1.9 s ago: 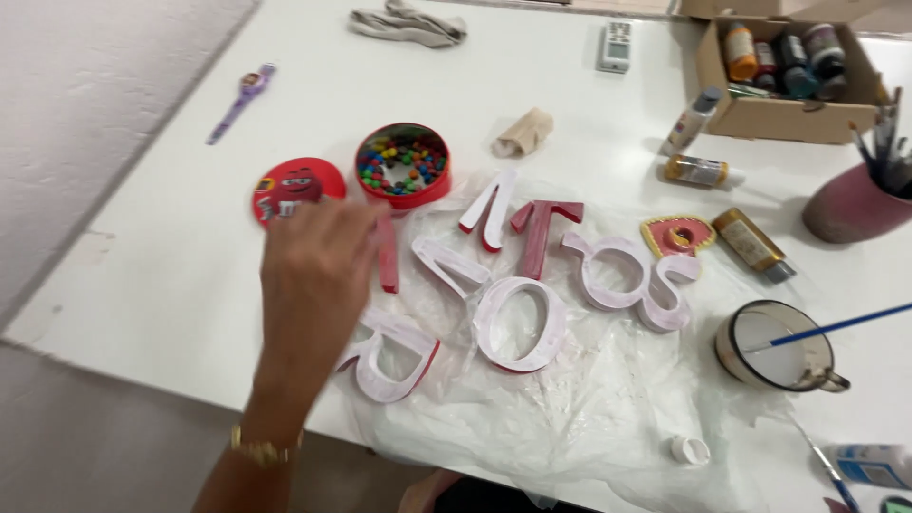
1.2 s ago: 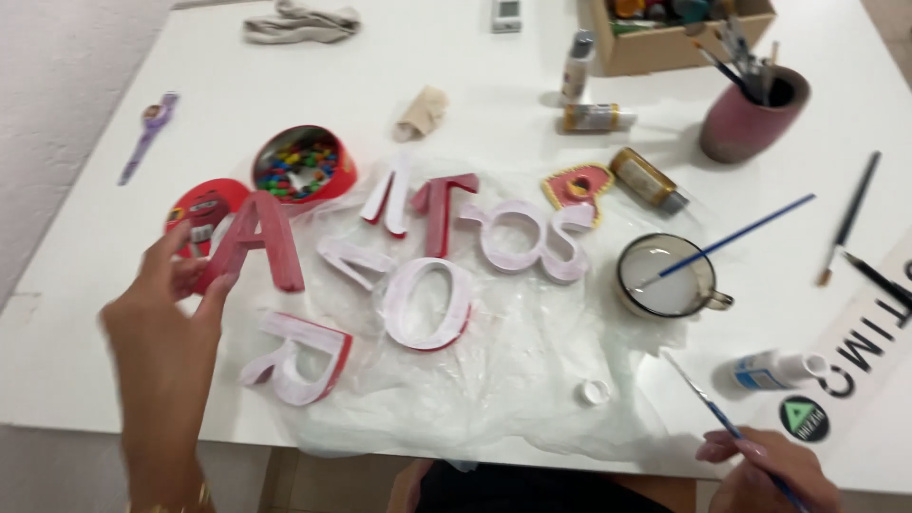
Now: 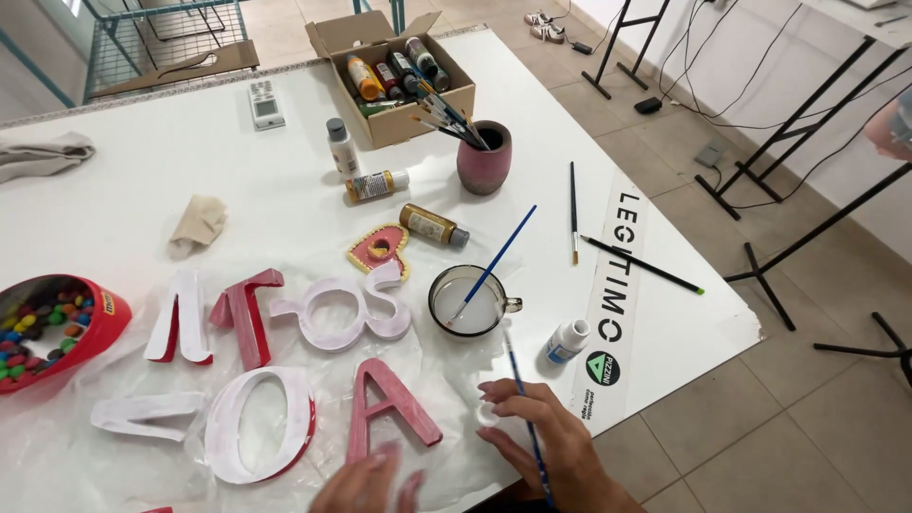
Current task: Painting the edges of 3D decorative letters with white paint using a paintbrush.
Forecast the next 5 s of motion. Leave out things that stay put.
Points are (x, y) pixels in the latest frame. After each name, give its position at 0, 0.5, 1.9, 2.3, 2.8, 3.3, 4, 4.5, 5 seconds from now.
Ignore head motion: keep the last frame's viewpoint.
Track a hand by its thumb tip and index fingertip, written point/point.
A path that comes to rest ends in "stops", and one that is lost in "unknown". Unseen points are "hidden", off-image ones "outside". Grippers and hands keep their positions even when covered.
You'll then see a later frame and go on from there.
red 3D letter A: (385, 408) (385, 408) (391, 407) (385, 407) (408, 437) (400, 430) stops
blue paint-stained paintbrush: (529, 420) (604, 450) (687, 415) (653, 423) (564, 438) (513, 441) (533, 459) (525, 471) (525, 497)
small white bottle cap: (489, 412) (529, 425) (536, 405) stops
left hand: (416, 468)/(396, 439) (526, 425)/(521, 404) (449, 453)/(412, 430) (366, 458)/(339, 444) (394, 459)/(394, 447) (382, 466)/(400, 453) (383, 462)/(395, 453) (392, 461)/(397, 452) (384, 461)/(397, 450)
right hand: (478, 437)/(495, 412) (545, 450)/(572, 412) (696, 409)/(669, 406) (675, 411)/(647, 416) (536, 441)/(520, 431) (482, 443)/(468, 437) (506, 460)/(491, 453) (502, 469)/(485, 463) (494, 494)/(480, 486)

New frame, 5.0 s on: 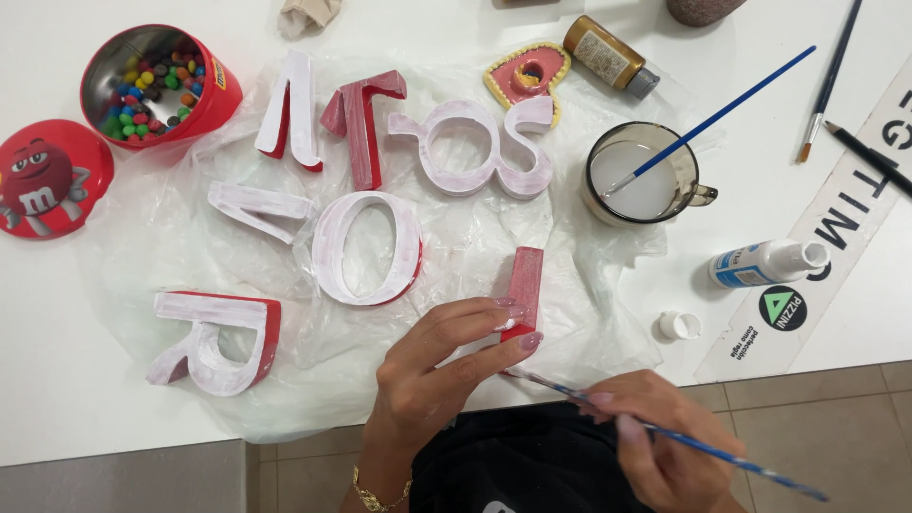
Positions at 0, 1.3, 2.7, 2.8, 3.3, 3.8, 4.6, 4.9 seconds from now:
red 3D letter A: (522, 306) (521, 305) (526, 303) (527, 302) (530, 307) (527, 361) (509, 354) (505, 355)
blue paint-stained paintbrush: (663, 433) (657, 407) (664, 425) (649, 408) (684, 416) (686, 365) (655, 312) (654, 314)
left hand: (507, 342)/(529, 337) (513, 338)/(528, 336) (507, 336)/(524, 330) (512, 334)/(521, 327) (507, 323)/(509, 317) (511, 316)/(502, 274) (497, 308)/(494, 283) (491, 308)/(487, 283)
right hand: (621, 414)/(603, 399) (606, 378)/(591, 366) (608, 385)/(603, 367) (599, 374)/(596, 358) (647, 384)/(643, 372) (653, 353)/(631, 345) (639, 313)/(618, 316) (650, 312)/(629, 317)

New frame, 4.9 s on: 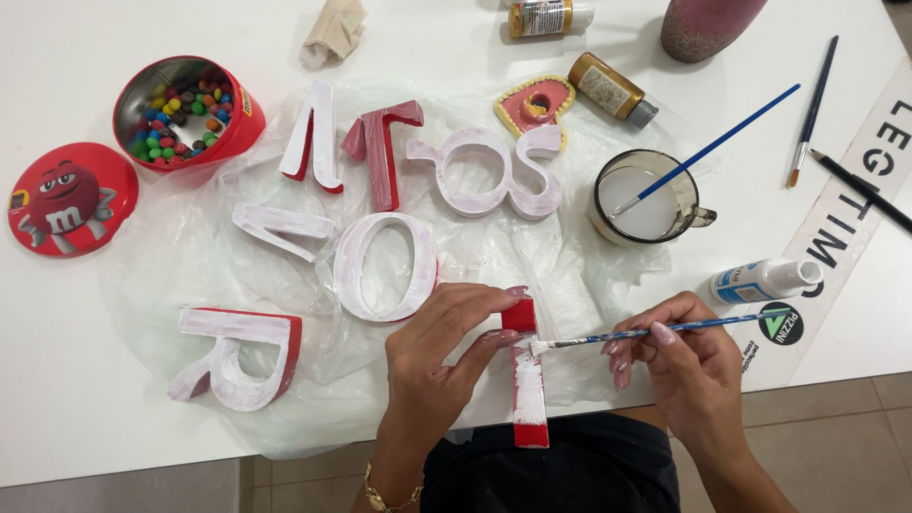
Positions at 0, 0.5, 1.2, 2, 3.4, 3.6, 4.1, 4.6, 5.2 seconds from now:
red 3D letter A: (527, 368) (532, 375) (536, 388) (534, 388) (539, 393) (540, 393) (538, 394) (541, 394) (553, 392)
blue paint-stained paintbrush: (661, 329) (703, 368) (606, 446) (623, 442) (600, 445) (614, 452) (640, 446) (627, 454) (612, 440)
left hand: (512, 323)/(509, 300) (524, 331)/(518, 306) (535, 347)/(529, 318) (536, 352)/(529, 321) (540, 359)/(535, 329) (541, 361)/(535, 333) (539, 358)/(533, 333) (542, 359)/(534, 331) (547, 357)/(541, 330)
right hand: (657, 328)/(638, 332) (698, 364)/(680, 367) (595, 448)/(576, 422) (618, 446)/(597, 427) (594, 461)/(580, 432) (597, 446)/(581, 438) (612, 431)/(588, 419) (611, 447)/(589, 425) (594, 437)/(599, 426)

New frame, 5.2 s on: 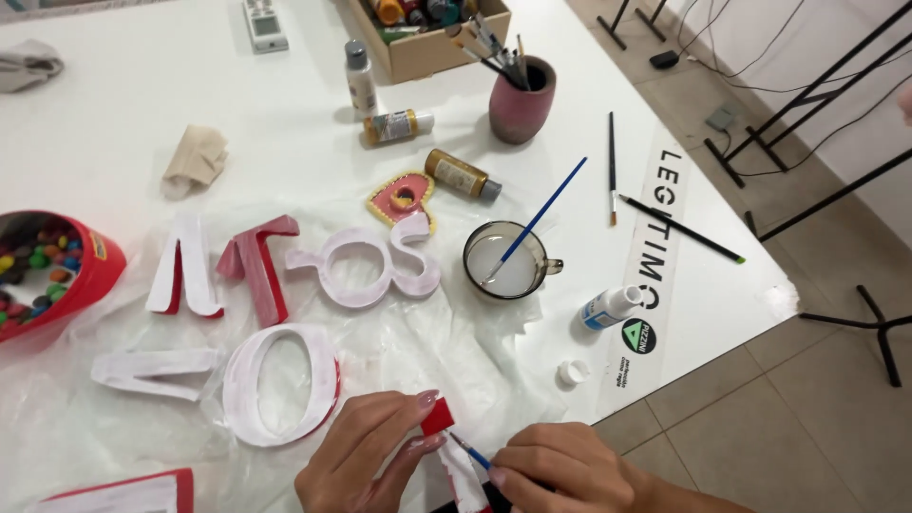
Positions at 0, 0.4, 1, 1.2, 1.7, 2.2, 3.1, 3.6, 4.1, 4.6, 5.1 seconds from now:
blue paint-stained paintbrush: (513, 484) (535, 481) (555, 466) (558, 473) (554, 476) (554, 473) (541, 477) (594, 419) (577, 459) (550, 492) (572, 380)
left hand: (441, 424)/(428, 400) (441, 420)/(426, 398) (434, 417)/(421, 394) (438, 419)/(424, 394) (427, 407)/(412, 384) (431, 412)/(415, 387) (436, 414)/(418, 392) (445, 421)/(426, 399) (444, 424)/(429, 401) stops
right hand: (497, 487)/(501, 474) (517, 498)/(511, 470) (553, 481)/(521, 457) (542, 486)/(515, 464) (566, 491)/(539, 468) (533, 466)/(505, 452) (530, 479)/(506, 465) (547, 428)/(523, 432) (507, 467)/(491, 474) (506, 489)/(493, 488) (538, 390)/(525, 416)

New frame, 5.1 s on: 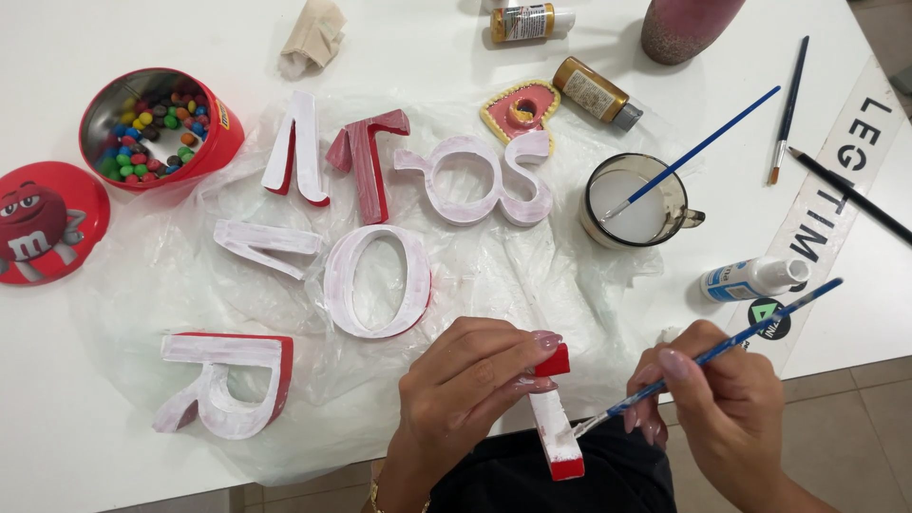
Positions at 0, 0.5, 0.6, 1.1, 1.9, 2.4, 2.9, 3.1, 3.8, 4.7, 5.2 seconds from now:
blue paint-stained paintbrush: (708, 356) (702, 348) (675, 353) (687, 342) (706, 342) (701, 353) (713, 352) (729, 367) (749, 463) (629, 510) (754, 427)
right hand: (661, 357)/(634, 380) (657, 344)/(636, 376) (651, 345)/(626, 375) (648, 337)/(622, 368) (656, 339)/(631, 357) (665, 344)/(643, 365) (679, 344)/(647, 365) (676, 360)/(653, 374) (690, 437)/(658, 437) (687, 510)/outside (710, 420)/(666, 423)

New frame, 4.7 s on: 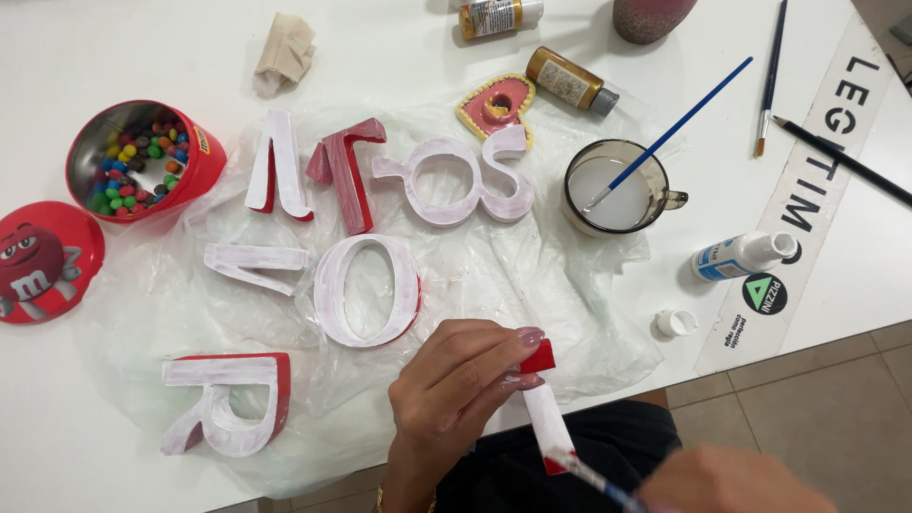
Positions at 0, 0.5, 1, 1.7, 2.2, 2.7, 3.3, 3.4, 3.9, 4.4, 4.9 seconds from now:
blue paint-stained paintbrush: (627, 500) (729, 415) (727, 416) (883, 395) (834, 363) (820, 417) (709, 510) (699, 500) (673, 512) outside (669, 505)
right hand: (684, 496)/outside (685, 411)/(644, 415) (697, 413)/(655, 415) outside/(868, 379) (776, 344)/(757, 332) (851, 419)/(797, 404) (690, 511)/outside outside/(658, 508) outside outside outside/(646, 508)

